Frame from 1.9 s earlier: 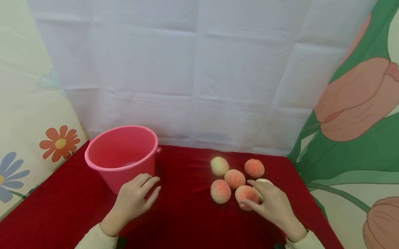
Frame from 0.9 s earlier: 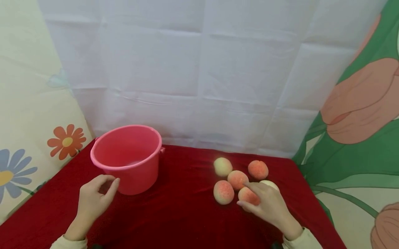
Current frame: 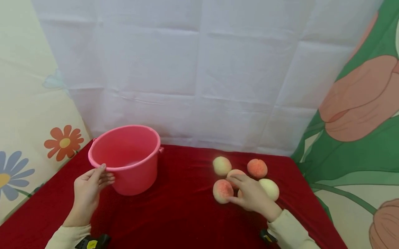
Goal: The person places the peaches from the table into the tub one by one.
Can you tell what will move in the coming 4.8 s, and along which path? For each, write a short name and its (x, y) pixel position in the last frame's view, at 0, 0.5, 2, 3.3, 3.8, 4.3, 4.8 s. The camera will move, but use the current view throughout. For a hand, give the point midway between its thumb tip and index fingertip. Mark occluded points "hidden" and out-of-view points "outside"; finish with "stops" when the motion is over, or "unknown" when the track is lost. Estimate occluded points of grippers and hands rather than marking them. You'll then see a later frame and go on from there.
pink and pale yellow peach: (223, 192) (223, 192) (221, 191) (217, 173) (213, 166) (207, 160) (200, 154)
right hand: (229, 192) (222, 194) (220, 193) (215, 175) (212, 168) (206, 161) (199, 155)

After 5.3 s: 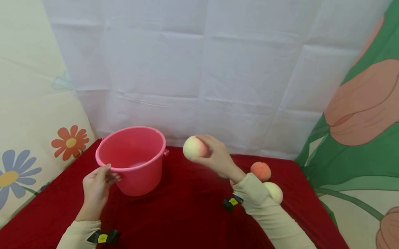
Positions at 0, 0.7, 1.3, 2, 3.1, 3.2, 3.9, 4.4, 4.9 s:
pink and pale yellow peach: (195, 149) (182, 139) (168, 135) (150, 139) (143, 160) (143, 160) hidden hidden hidden
right hand: (193, 149) (182, 138) (168, 132) (149, 137) (153, 144) (156, 145) (170, 151) (179, 160) (190, 169)

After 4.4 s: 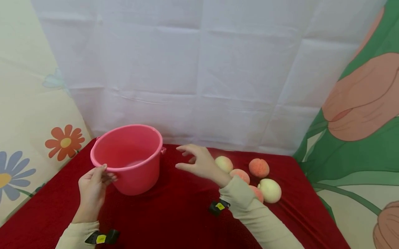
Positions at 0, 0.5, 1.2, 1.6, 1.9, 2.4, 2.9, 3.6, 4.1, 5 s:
right hand: (177, 159) (188, 168) (208, 177) (217, 181) (226, 183) (237, 187) (246, 193) (247, 201) (247, 201) (246, 192)

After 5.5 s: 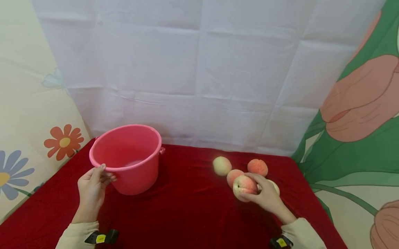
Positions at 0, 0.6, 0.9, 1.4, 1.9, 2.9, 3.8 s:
large pink peach with a crease: (245, 188) (241, 183) (239, 180) (236, 175) (233, 169) (227, 158) (216, 153)
right hand: (245, 187) (242, 181) (239, 178) (236, 172) (234, 165) (229, 154) (218, 149)

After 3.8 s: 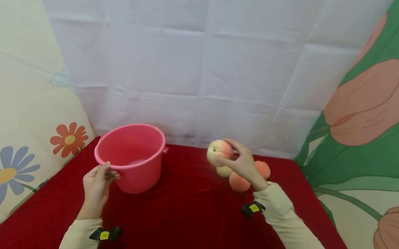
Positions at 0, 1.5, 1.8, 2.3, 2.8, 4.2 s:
large pink peach with a crease: (219, 154) (189, 148) (180, 145) (170, 140) (161, 137) (130, 161)
right hand: (222, 150) (190, 145) (181, 141) (168, 135) (159, 133) (150, 133)

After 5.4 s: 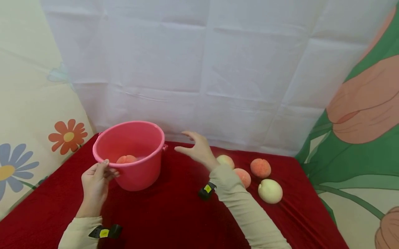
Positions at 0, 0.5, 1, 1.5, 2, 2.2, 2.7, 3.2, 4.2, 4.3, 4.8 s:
pale yellow peach with light blush: (225, 163) (225, 163) (225, 163) (225, 163) (225, 163) (225, 163) (223, 164) (221, 161) (219, 153) (219, 152) (218, 149)
right hand: (179, 141) (192, 149) (202, 155) (211, 159) (217, 161) (219, 163) (219, 165) (218, 161) (216, 151) (216, 150) (216, 147)

